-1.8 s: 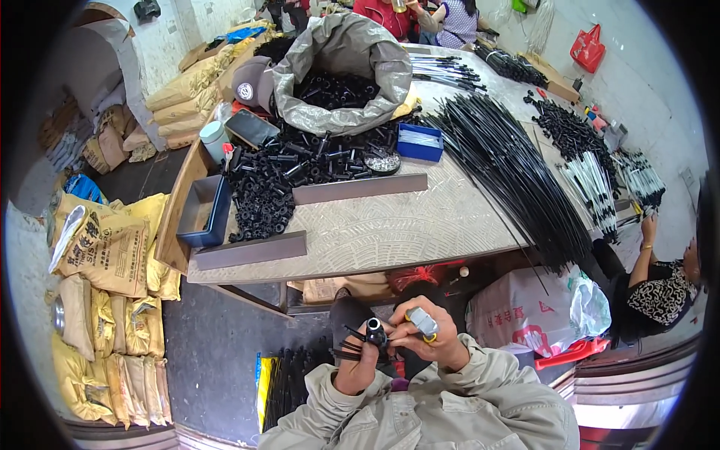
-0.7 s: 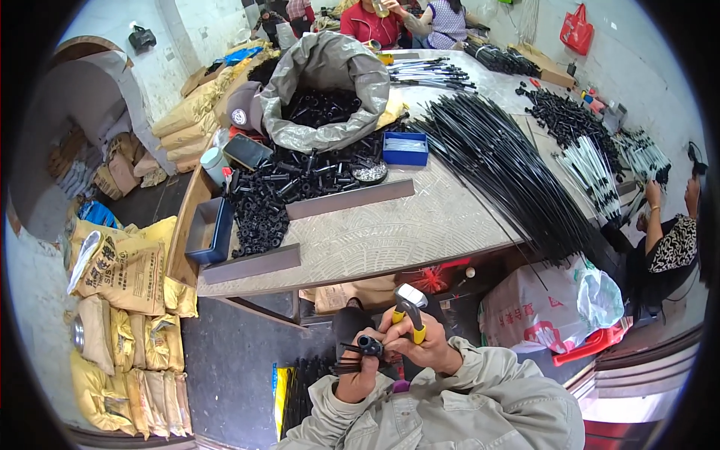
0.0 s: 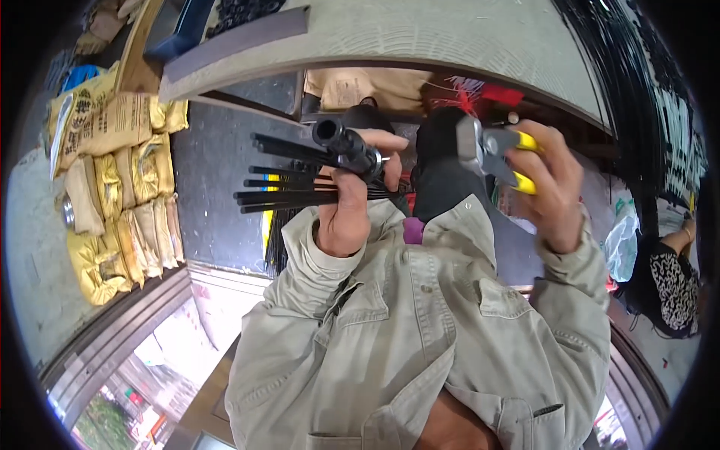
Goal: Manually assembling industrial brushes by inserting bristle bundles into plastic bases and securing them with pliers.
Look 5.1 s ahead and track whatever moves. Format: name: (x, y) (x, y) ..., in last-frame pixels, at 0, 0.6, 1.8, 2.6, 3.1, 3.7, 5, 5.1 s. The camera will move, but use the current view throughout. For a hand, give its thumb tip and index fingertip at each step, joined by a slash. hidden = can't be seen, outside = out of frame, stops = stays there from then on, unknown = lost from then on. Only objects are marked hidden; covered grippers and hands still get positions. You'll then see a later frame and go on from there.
yellow-handled pliers: (497, 153) (470, 157) (450, 172) (498, 134) (496, 21) stops
black rod assembly with plastic hub: (332, 166) (364, 170) (358, 184) (402, 142) (275, 151) (494, 136) (422, 216) (418, 214)
left hand: (344, 172)/(399, 142) (375, 183)/(411, 146) (366, 195)/(400, 147) (402, 164)/(395, 134) (186, 185)/(214, 153) (470, 212)/(448, 158) (442, 253)/(451, 220) (431, 249)/(440, 214)
right hand: (508, 165)/(504, 146) (511, 153)/(499, 118) (496, 182)/(481, 160) (504, 143)/(497, 113) (431, 191)/(414, 180) (521, 98)/(510, 94) (451, 231)/(469, 210) (451, 231)/(453, 212)

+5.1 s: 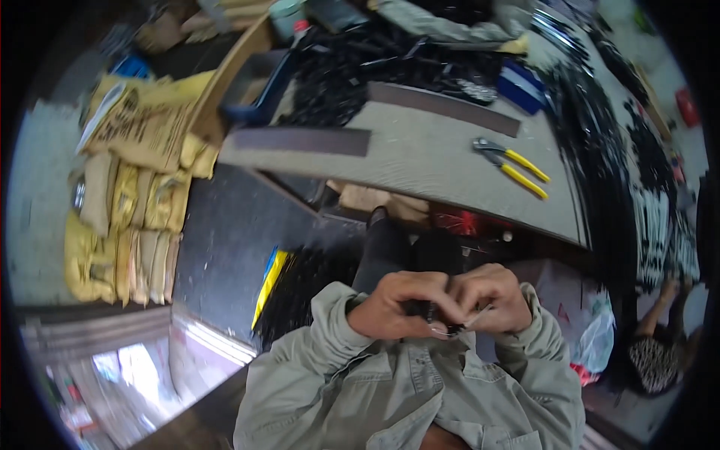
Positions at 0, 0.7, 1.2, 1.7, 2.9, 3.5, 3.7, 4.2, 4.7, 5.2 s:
black rod assembly with plastic hub: (441, 315) (414, 282) (411, 290) (422, 246) (465, 241) (461, 238) (460, 240) (444, 262) (415, 278) (401, 300)
black plastic ring cap: hidden hidden (371, 88) (428, 158) (475, 224) (468, 230) (460, 234) (445, 252) (414, 268) (398, 297)
left hand: (448, 338)/(456, 317) (429, 298)/(438, 281) (427, 308)/(437, 288) (436, 259)/(435, 231) (473, 252)/(472, 228) (454, 251)/(444, 217) (459, 255)/(449, 220) (441, 267)/(440, 241) (413, 285)/(410, 258) (395, 316)/(402, 286)
right hand: (460, 328)/(463, 316) (380, 95)/(374, 90) (379, 92)/(374, 87) (436, 161)/(430, 145) (480, 242)/(485, 220) (483, 237)/(484, 228) (477, 245)/(482, 237) (460, 262)/(461, 209) (414, 291)/(433, 276) (412, 314)/(421, 294)

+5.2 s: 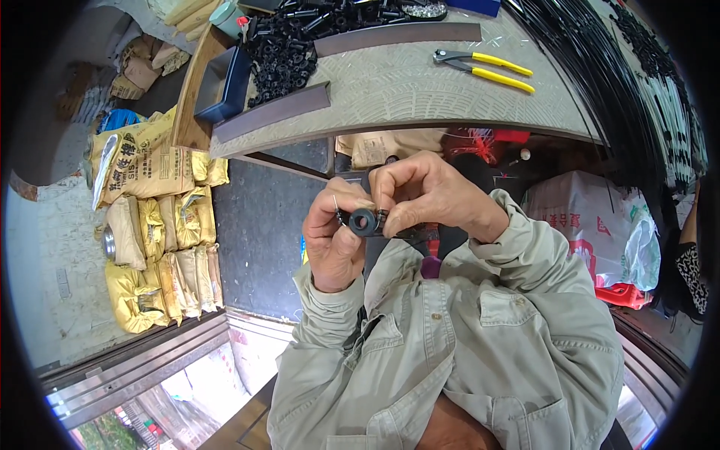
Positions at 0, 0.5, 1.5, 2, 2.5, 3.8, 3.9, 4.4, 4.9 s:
yellow-handled pliers: (481, 67) (481, 67) (481, 67) (481, 67) (481, 67) (485, 67) (481, 65) (461, 160) (453, 188)
black rod assembly with plastic hub: (367, 225) (370, 203) (381, 200) (379, 203) (371, 214) (365, 212) (360, 214) (360, 216) (368, 212)
black plastic ring cap: (362, 222) (364, 199) (378, 195) (376, 199) (361, 209) (357, 207) (352, 209) (354, 213) (361, 210)
left hand: (355, 240)/(365, 210) (357, 214)/(356, 193) (378, 209)/(367, 193) (371, 210)/(363, 186) (373, 218)/(355, 186) (353, 226)/(383, 188) (336, 222)/(381, 190) (343, 231)/(380, 211) (348, 222)/(382, 199)
right hand: (386, 238)/(393, 215) (380, 216)/(381, 180) (395, 215)/(386, 185) (386, 218)/(381, 189) (369, 220)/(371, 197) (490, 79)/(496, 70) (490, 74)/(497, 64) (461, 156)/(438, 144) (440, 165)/(437, 164)

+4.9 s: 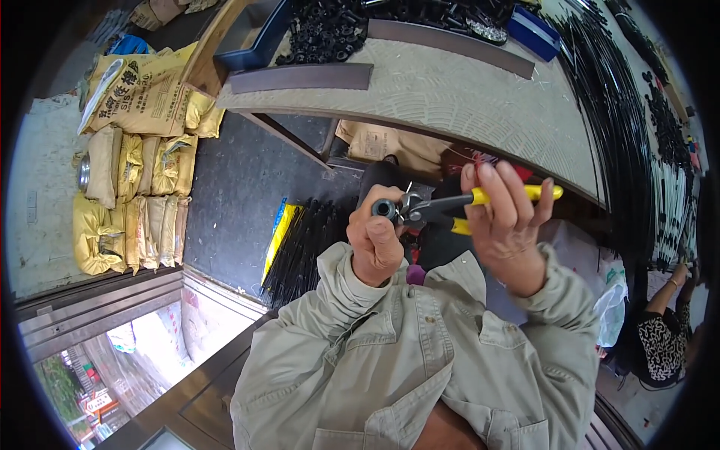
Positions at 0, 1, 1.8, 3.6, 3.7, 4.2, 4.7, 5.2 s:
yellow-handled pliers: (461, 207) (490, 275) (483, 262) (491, 15) (492, 15) (489, 133) (505, 163) (506, 183)
black rod assembly with plastic hub: (389, 214) (432, 266) (425, 256) (383, 204) (377, 200) (418, 192) (426, 210) (421, 218)
black plastic ring cap: (382, 209) (429, 265) (420, 256) (382, 201) (376, 197) (415, 187) (424, 206) (419, 213)
left hand: (373, 221)/(402, 203) (444, 303)/(468, 246) (441, 301)/(464, 244) (372, 203)/(402, 188) (367, 198)/(399, 184) (401, 184)/(435, 180) (410, 205)/(439, 195) (412, 217)/(435, 201)
right hand: (469, 185)/(472, 186) (511, 298)/(498, 268) (515, 294)/(502, 254) (495, 33)/(502, 30) (495, 35)/(502, 32) (439, 186)/(434, 181) (440, 211)/(443, 201) (436, 214)/(438, 209)

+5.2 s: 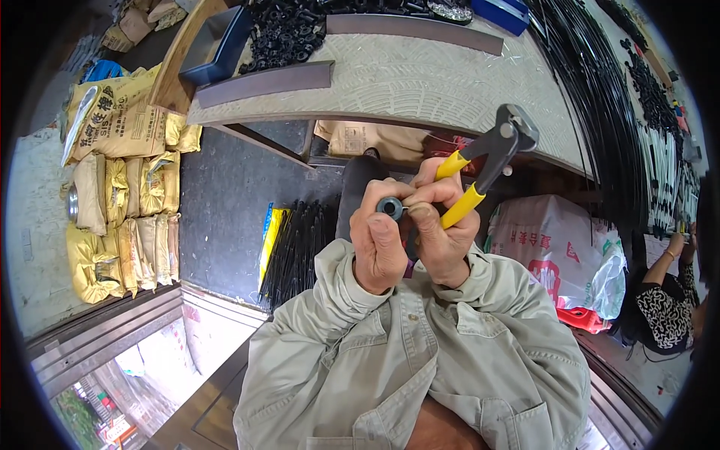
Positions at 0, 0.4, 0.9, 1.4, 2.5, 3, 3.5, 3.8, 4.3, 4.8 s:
yellow-handled pliers: (481, 166) (475, 163) (458, 166) (427, 207) (448, 217) (449, 210) (500, 77) (508, 89) stops
black rod assembly with plastic hub: (391, 213) (384, 213) (368, 210) (350, 215) (363, 212) (374, 210) (152, 302) (274, 220) hidden hidden
black plastic ring cap: (389, 208) (382, 210) (366, 207) (345, 210) (358, 206) (371, 206) hidden hidden hidden hidden
left hand: (379, 214)/(407, 193) (369, 215)/(401, 194) (350, 213)/(388, 189) (329, 221)/(375, 194) (338, 212)/(393, 186) (354, 209)/(396, 190) (132, 349)/(129, 289) (273, 205)/(262, 195) (372, 213)/(359, 189) (397, 229)/(396, 215)
right hand: (407, 207)/(410, 202) (402, 205)/(406, 198) (377, 210)/(386, 197) (467, 219)/(450, 194) (487, 244)/(460, 224) (481, 230)/(466, 215) (511, 91)/(507, 66) (563, 108)/(568, 81) (557, 94)/(567, 92) (571, 85)/(579, 83)

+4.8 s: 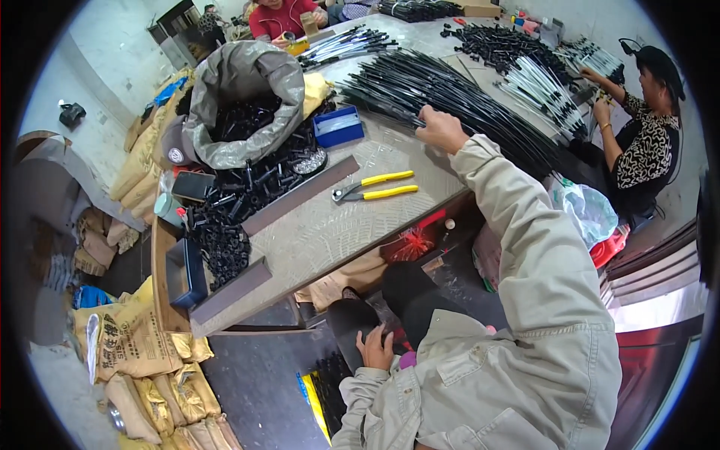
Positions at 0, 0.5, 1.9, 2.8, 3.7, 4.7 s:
bunch of loose black rods: (422, 118) (423, 72) (295, 65) (279, 197) (390, 91) (247, 176)
left hand: (391, 335)/(384, 325) (390, 333)/(385, 327) (359, 138)/(346, 121) (253, 183)/(269, 171) (214, 200)/(238, 202) (240, 172)/(258, 165)
right hand: (420, 129)/(424, 119) (422, 76)/(431, 74) (314, 79)/(322, 62) (312, 191)/(307, 195) (381, 80)/(376, 88) (292, 175)/(281, 158)

